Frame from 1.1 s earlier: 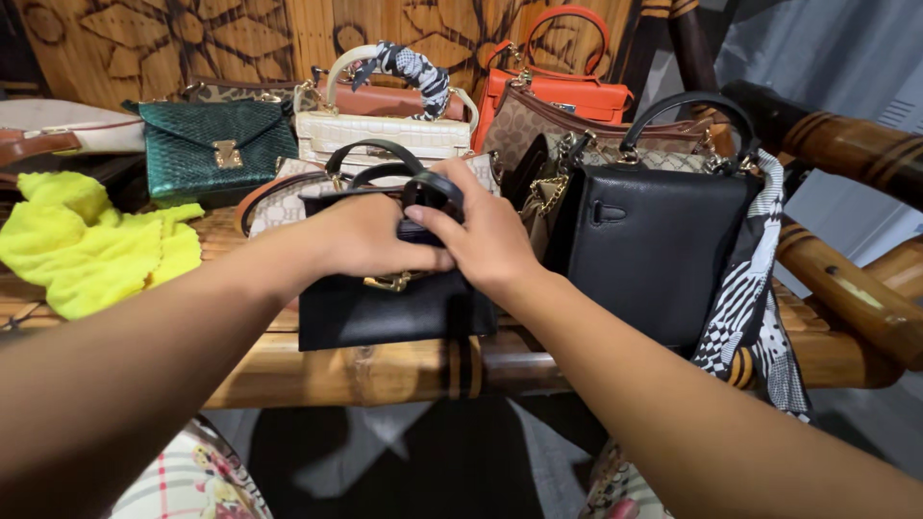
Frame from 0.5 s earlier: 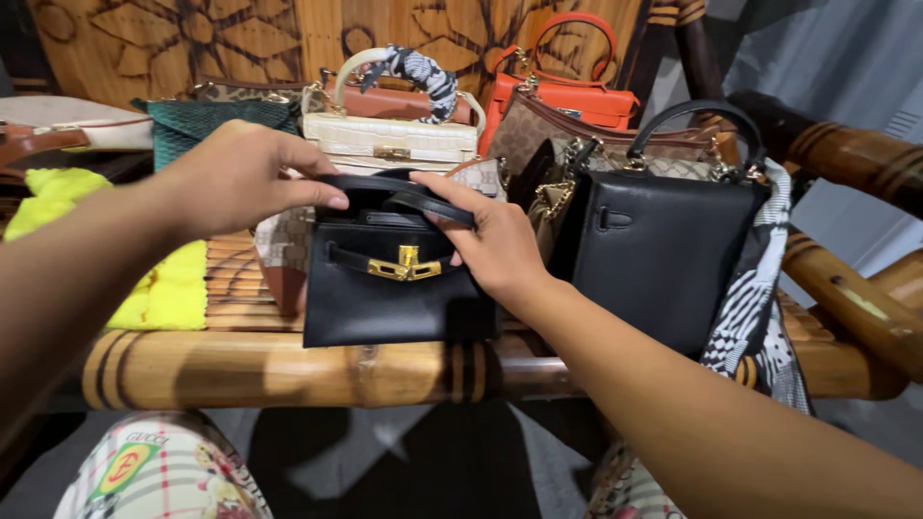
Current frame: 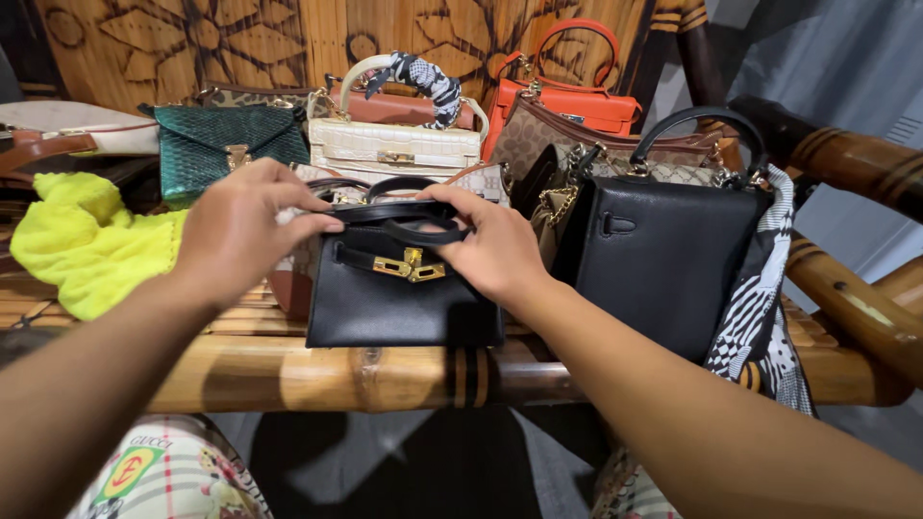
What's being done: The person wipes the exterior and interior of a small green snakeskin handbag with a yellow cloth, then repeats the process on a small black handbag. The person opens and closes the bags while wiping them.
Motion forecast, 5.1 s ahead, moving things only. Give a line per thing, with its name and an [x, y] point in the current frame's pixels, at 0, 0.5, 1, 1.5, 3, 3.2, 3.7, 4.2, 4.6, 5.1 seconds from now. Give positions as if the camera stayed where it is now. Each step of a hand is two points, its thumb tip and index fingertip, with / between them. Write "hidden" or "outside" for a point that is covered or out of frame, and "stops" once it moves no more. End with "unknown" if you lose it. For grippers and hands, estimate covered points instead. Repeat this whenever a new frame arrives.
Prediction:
small black handbag with gold clasp: [404, 280] [410, 276] [416, 279] [425, 278] [423, 279] [415, 277] [410, 277] stops
left hand: [333, 229]/[311, 214] [350, 218]/[333, 195] [373, 224]/[338, 210] [383, 222]/[343, 217] [348, 252]/[364, 214] [323, 235]/[330, 229] [415, 271]/[424, 186] [414, 256]/[411, 222] [415, 232]/[418, 224] [419, 236]/[413, 225]
right hand: [416, 233]/[421, 194] [431, 210]/[428, 194] [448, 211]/[468, 196] [468, 214]/[530, 187] [512, 252]/[508, 210] [505, 257]/[463, 229] [475, 265]/[457, 238] [424, 266]/[492, 251] [424, 255]/[494, 247] [419, 252]/[487, 257]

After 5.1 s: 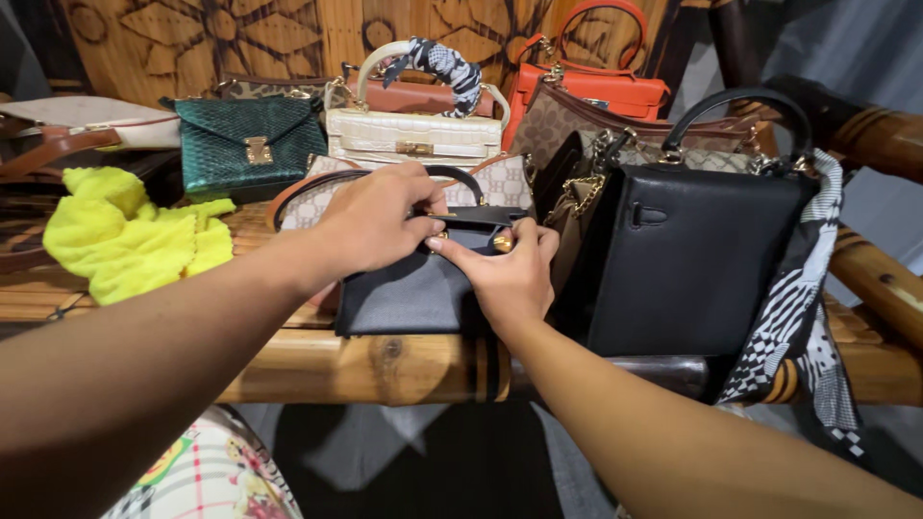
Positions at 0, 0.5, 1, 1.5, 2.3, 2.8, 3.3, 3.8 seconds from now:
left hand: [434, 229]/[429, 218] [436, 238]/[429, 212] [428, 191]/[417, 183] [432, 183]/[421, 178] [438, 238]/[432, 223] [434, 267]/[435, 221] [342, 194]/[344, 206] [342, 195]/[336, 165]
right hand: [435, 246]/[505, 250] [434, 247]/[506, 247] [444, 244]/[535, 193] [478, 253]/[503, 206] [463, 247]/[522, 218] [438, 243]/[501, 183] [422, 247]/[440, 211] [431, 249]/[448, 216]

